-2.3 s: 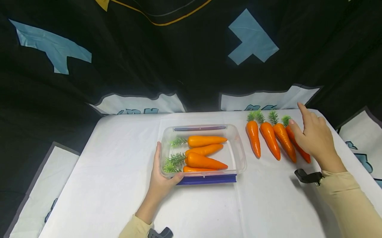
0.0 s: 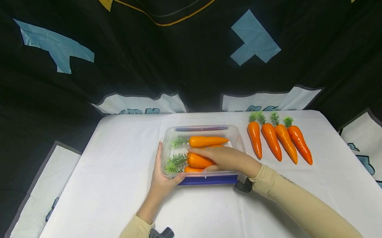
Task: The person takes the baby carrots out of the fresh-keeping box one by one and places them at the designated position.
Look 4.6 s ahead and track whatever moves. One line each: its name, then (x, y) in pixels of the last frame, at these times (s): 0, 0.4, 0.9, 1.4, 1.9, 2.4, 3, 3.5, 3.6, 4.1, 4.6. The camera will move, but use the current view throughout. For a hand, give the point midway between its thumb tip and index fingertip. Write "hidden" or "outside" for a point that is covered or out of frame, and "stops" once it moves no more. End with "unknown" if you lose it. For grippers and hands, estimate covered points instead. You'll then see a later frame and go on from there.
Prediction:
orange toy carrot with green leaves: (202, 162) (202, 161) (206, 142) (236, 130) (262, 146) (270, 159) (272, 168) stops
right hand: (190, 162) (190, 159) (195, 138) (227, 124) (253, 138) (261, 151) (261, 157) (262, 157) (262, 157) (262, 157) (260, 159)

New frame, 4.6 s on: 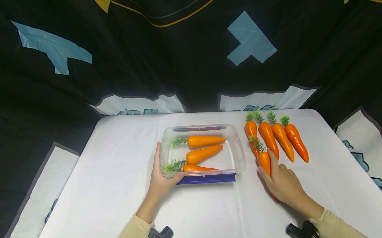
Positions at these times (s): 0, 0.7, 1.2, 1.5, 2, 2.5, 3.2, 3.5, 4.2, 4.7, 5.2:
orange toy carrot with green leaves: (267, 168) (268, 171) (277, 165) stops
orange toy carrot with green leaves: (196, 169) (196, 169) (196, 169) (196, 169) (196, 169) (196, 169) (196, 169) (195, 168) (199, 167) (199, 164) (202, 148)
right hand: (257, 158) (257, 161) (254, 146) (241, 134) (202, 140) (190, 155) (190, 162) (189, 163) (188, 163) (190, 163) (190, 146)

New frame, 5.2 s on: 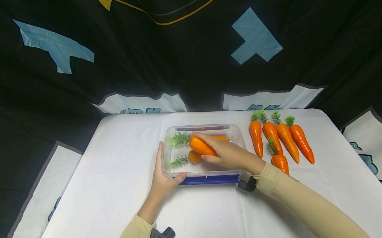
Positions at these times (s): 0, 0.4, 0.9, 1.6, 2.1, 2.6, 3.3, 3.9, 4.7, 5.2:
orange toy carrot with green leaves: (204, 148) (217, 135) (251, 143) (304, 168) (303, 173) (302, 173) (297, 174) (298, 174) (299, 172) (300, 170)
right hand: (193, 146) (207, 130) (241, 136) (292, 159) (291, 163) (291, 163) (287, 164) (288, 164) (245, 136) (208, 138)

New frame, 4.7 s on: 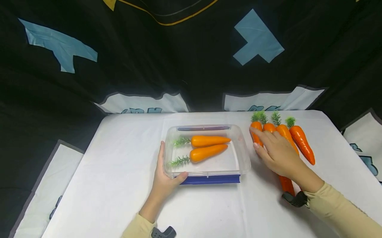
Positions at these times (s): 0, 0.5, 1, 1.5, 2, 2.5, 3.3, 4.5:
light orange toy carrot with green leaves: (205, 153) (205, 153) (202, 154) (203, 155) (204, 154) (205, 145) (254, 143) (319, 167)
right hand: (246, 136) (210, 138) (195, 153) (195, 157) (196, 152) (197, 144) (243, 136) (307, 158)

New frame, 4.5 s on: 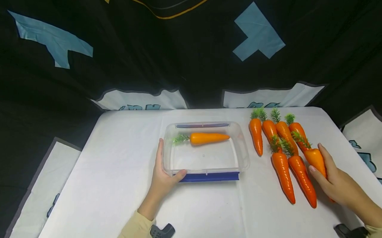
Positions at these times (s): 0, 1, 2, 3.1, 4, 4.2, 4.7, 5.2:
right hand: (307, 156) (306, 158) (305, 159) (262, 128) (202, 135) (197, 137) (195, 140) (195, 145)

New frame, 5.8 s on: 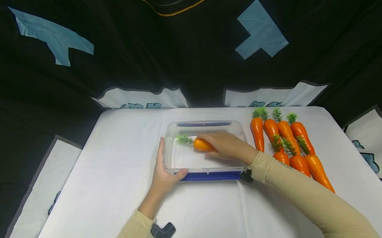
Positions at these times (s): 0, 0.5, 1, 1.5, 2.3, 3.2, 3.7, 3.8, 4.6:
light orange toy carrot with green leaves: (205, 145) (205, 148) (207, 138) (236, 131) (332, 157) (337, 167) (333, 167) stops
right hand: (196, 147) (195, 148) (196, 136) (225, 125) (318, 149) (327, 158) (324, 158) (323, 158) (320, 158)

